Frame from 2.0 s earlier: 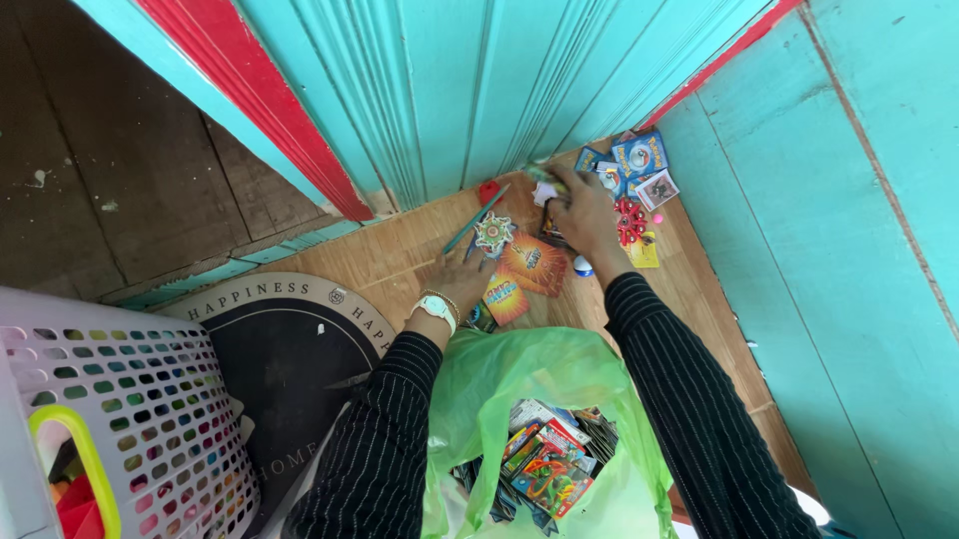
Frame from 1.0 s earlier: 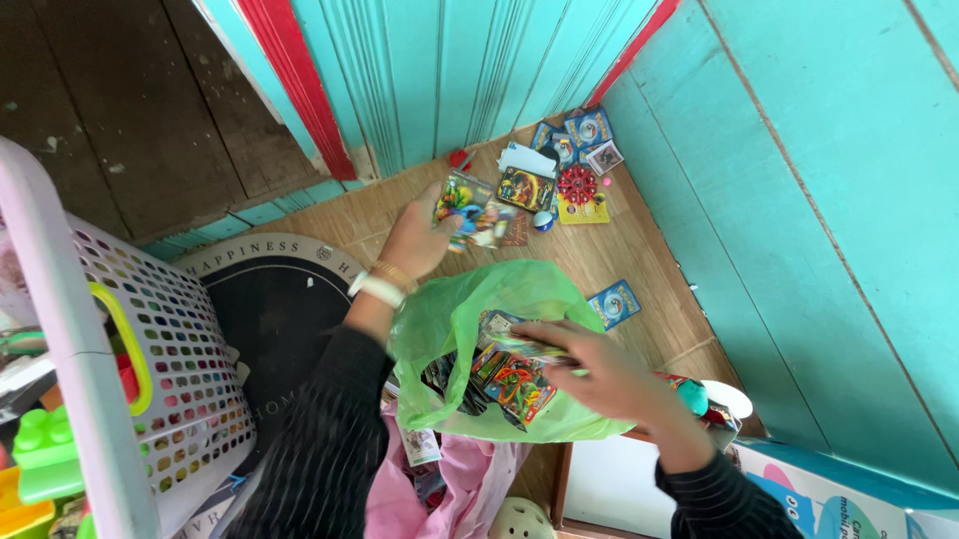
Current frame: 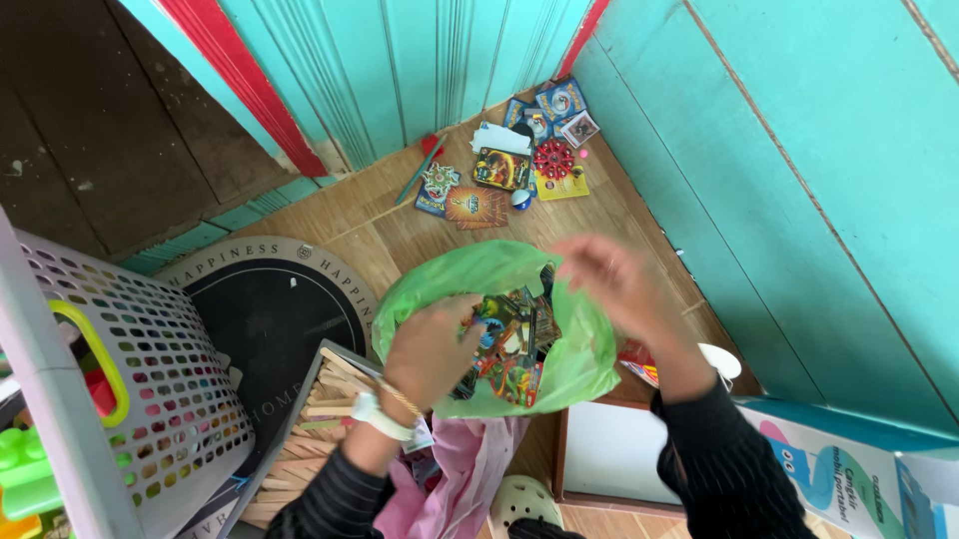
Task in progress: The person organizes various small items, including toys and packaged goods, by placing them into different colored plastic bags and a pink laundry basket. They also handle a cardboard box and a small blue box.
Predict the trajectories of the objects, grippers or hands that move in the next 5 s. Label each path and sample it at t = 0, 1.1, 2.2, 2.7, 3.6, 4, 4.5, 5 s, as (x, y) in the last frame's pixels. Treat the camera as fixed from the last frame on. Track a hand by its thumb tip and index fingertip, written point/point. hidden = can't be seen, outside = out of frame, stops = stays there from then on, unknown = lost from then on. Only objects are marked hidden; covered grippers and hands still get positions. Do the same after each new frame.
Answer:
small blue and white ball: (520, 199) (543, 196) hidden hidden hidden hidden hidden hidden
teal plastic stick: (420, 171) (420, 171) (420, 171) (420, 171) (2, 240) hidden hidden hidden
small red toy piece: (432, 145) (432, 145) (432, 145) (432, 145) outside hidden hidden hidden
white paper piece: (501, 139) (501, 139) (501, 139) (501, 139) (501, 139) (501, 139) (501, 139) (517, 123)
left hand: (481, 325)/(477, 294) (455, 189)/(449, 175) (188, 282)/(127, 231) (195, 280)/(185, 277) (285, 334)/(273, 329) (302, 367)/(289, 365) (410, 297)/(411, 262) (396, 267)/(394, 224)
right hand: (567, 269)/(556, 252) (532, 206)/(531, 181) (264, 207)/(243, 183) (461, 165)/(439, 143) (45, 192)/(1, 181) (87, 223)/outside (597, 156)/(595, 136) (530, 147)/(529, 120)

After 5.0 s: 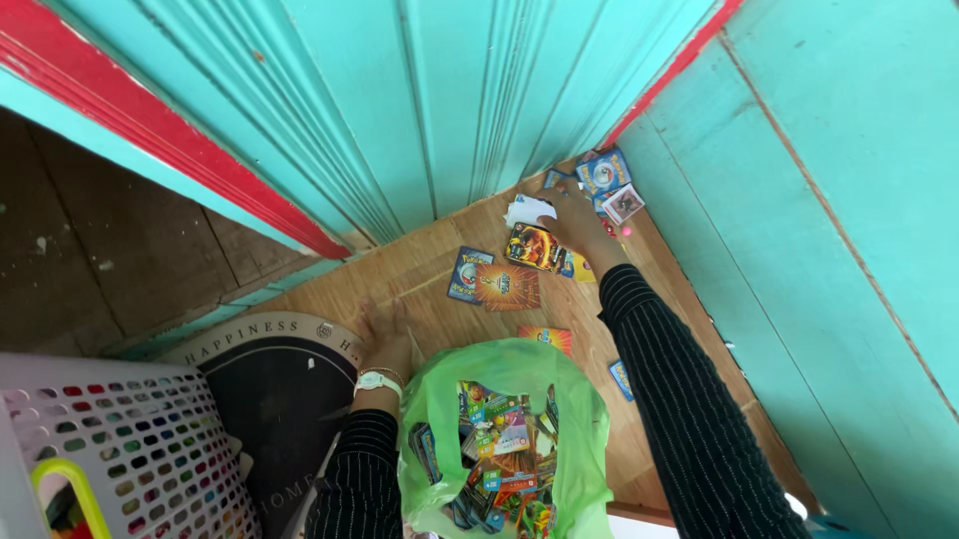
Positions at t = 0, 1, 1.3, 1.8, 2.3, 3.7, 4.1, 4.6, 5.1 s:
white paper piece: (527, 211) (623, 264) (586, 261) (641, 253) (608, 317) (590, 249) (627, 271) (537, 343) (142, 517)
small black round cap: hidden (558, 215) (563, 216) (627, 222) hidden (571, 187) (623, 220) (466, 252) hidden
left hand: (399, 348)/(398, 301) (401, 349)/(397, 304) (406, 349)/(400, 302) (406, 349)/(401, 302) (399, 352)/(400, 302) (402, 352)/(404, 303) (406, 352)/(402, 302) (368, 358)/(362, 317) outside
right hand: (541, 223)/(541, 195) (621, 246)/(614, 243) (568, 226)/(570, 204) (623, 224)/(634, 215) (570, 273)/(577, 260) (576, 198)/(574, 178) (598, 223)/(601, 215) (460, 274)/(452, 263) outside

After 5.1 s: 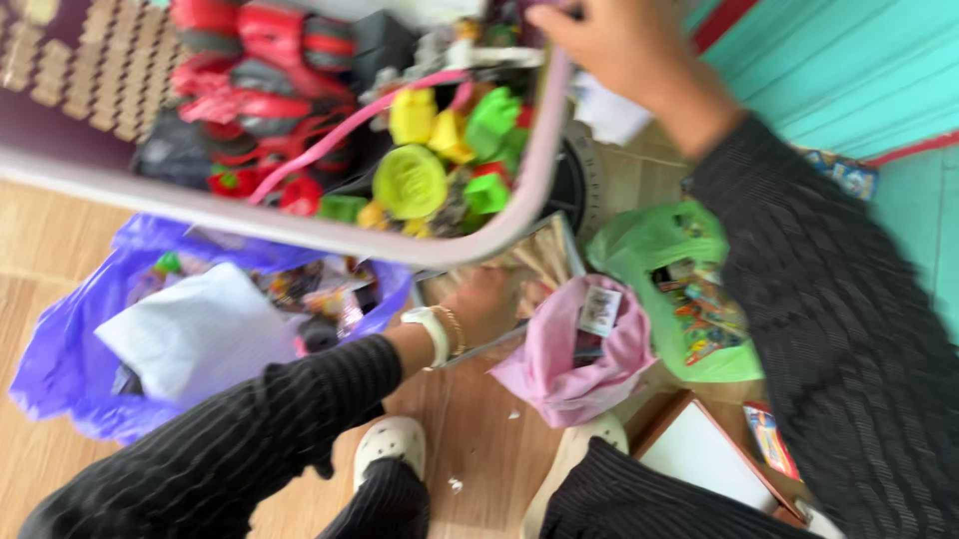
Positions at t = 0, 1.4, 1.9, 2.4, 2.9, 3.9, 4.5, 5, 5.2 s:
green plastic bag: (677, 292) (677, 292) (714, 310) (693, 311) (705, 303) (723, 295) (720, 293) (700, 294) (692, 293)
white paper piece: (608, 108) (285, 313) hidden hidden hidden hidden hidden hidden hidden
red round spinner toy: (816, 240) (816, 240) (816, 240) (808, 241) (839, 265) (890, 459) (826, 477) stops
blue-backed Pokémon card: (787, 347) (787, 347) (787, 347) (787, 347) (787, 347) (787, 347) (787, 347) (753, 344) (746, 343)
left hand: (512, 303)/(534, 282) (466, 360)/(462, 350) (705, 254)/(721, 238) (686, 297)/(700, 233) (729, 271)/(754, 233) (761, 362)/(795, 344) (748, 353)/(777, 338) (705, 290)/(726, 278) (698, 285)/(720, 274)
right hand: (533, 18)/(549, 11) (505, 346)/(492, 319) (830, 295)/(846, 293) (783, 250)/(835, 235) (856, 268)/(854, 259) (891, 452)/(901, 447) (840, 459)/(858, 471) (732, 346)/(781, 350) (726, 349)/(777, 347)

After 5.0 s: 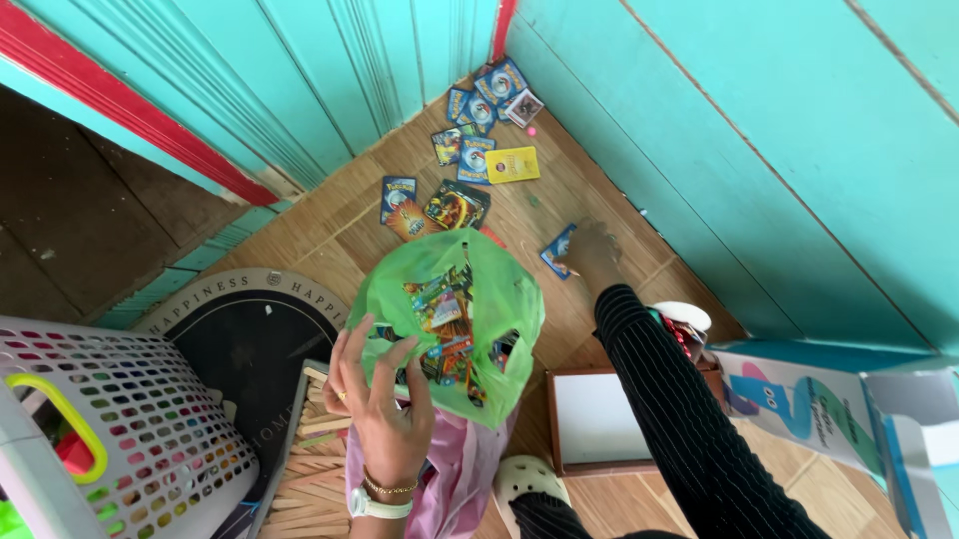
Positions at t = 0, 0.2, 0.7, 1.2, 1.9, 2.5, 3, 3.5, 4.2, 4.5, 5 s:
blue-backed Pokémon card: (562, 252) (558, 255) (583, 193) (560, 181) (729, 379) (555, 244) (579, 256) (455, 340) (359, 313) (460, 266) (434, 313)
tiny green trinket: (535, 202) (535, 202) (535, 202) (535, 202) (535, 202) (535, 202) (511, 214) (345, 327) hidden hidden hidden
left hand: (413, 363)/(413, 341) (409, 358)/(412, 335) (413, 355)/(418, 337) (414, 349)/(421, 333) (492, 378)/(510, 362) (430, 354)/(441, 333) (466, 295)/(464, 262) (331, 346)/(328, 337) outside (422, 381)/(402, 347) (338, 341)/(342, 341)
right hand: (554, 264)/(588, 227) (554, 269)/(584, 226) (567, 147)/(566, 136) (538, 141)/(537, 130) (674, 337)/(679, 329) (531, 193)/(540, 184) (516, 218)/(502, 207) (350, 332)/(343, 320) (277, 237)/(294, 268) (424, 195)/(442, 203) (451, 174)/(454, 182)

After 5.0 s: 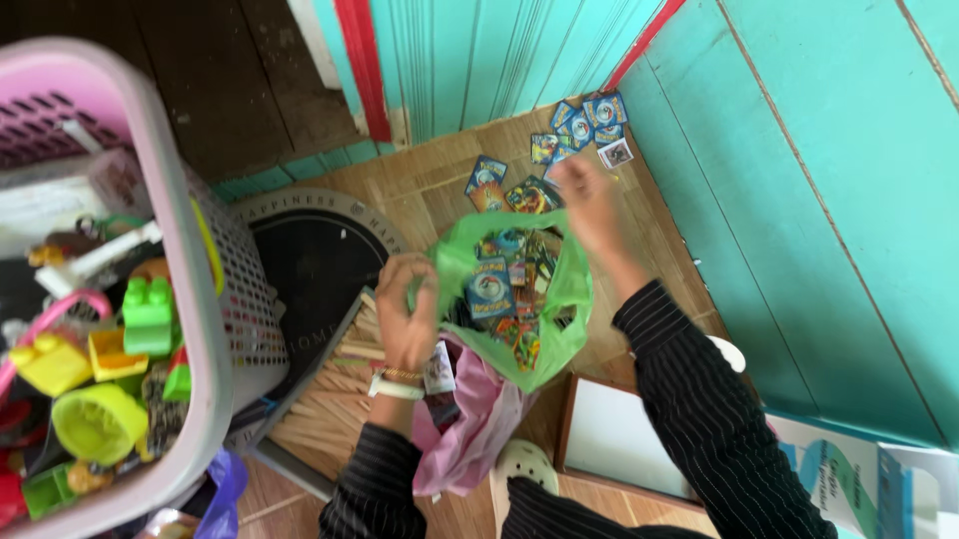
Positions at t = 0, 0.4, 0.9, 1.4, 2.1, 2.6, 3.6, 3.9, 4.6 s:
pink plastic bag: (468, 419) (468, 419) (468, 419) (468, 419) (468, 419) (448, 411) (444, 392) stops
yellow trading card: (595, 185) (595, 187) (604, 171) (615, 156) (571, 165) (433, 378) hidden hidden hidden
small white-bordered card: (614, 153) (614, 153) (614, 153) (590, 161) (547, 176) hidden hidden hidden hidden
left hand: (429, 273)/(430, 275) (410, 265)/(412, 253) (420, 256)/(417, 240) (409, 256)/(409, 241) (410, 268)/(409, 253) (412, 363)/(382, 353) (419, 276)/(409, 260) (443, 232)/(439, 216) (466, 218)/(482, 192)
right hand: (557, 168)/(554, 176) (608, 207)/(614, 181) (616, 181)/(614, 176) (614, 170)/(631, 155) (590, 168)/(577, 162) (455, 376)/(422, 358) (552, 214)/(554, 201) (611, 151)/(624, 157) (593, 105)/(611, 98)

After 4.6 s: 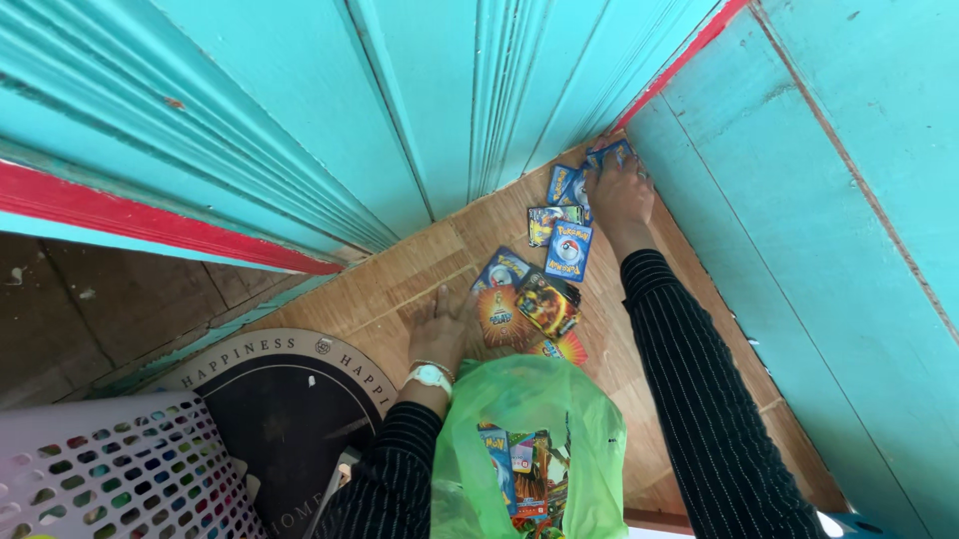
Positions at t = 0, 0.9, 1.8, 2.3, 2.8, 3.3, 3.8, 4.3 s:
green plastic bag: (529, 449) (529, 449) (509, 486) (383, 454) (399, 419) (390, 433) (391, 453) (393, 447)
white and orange picture card: (611, 154) (551, 445) hidden hidden hidden hidden hidden hidden
black and gold trading card: (547, 304) (547, 304) (547, 304) (547, 304) (547, 304) (547, 304) (554, 320) (554, 323)
left hand: (454, 328)/(470, 292) (510, 525)/(481, 411) (380, 416)/(377, 423) (280, 485)/(247, 456) (299, 474)/(246, 423) (309, 507)/(236, 448) (340, 513)/(261, 452) (335, 521)/(271, 457)
right hand: (591, 171)/(612, 158) (573, 434)/(571, 403) outside (508, 522)/(509, 503) (507, 456)/(483, 426) (561, 324)/(581, 285) (549, 330)/(576, 299) (576, 316)/(586, 309)

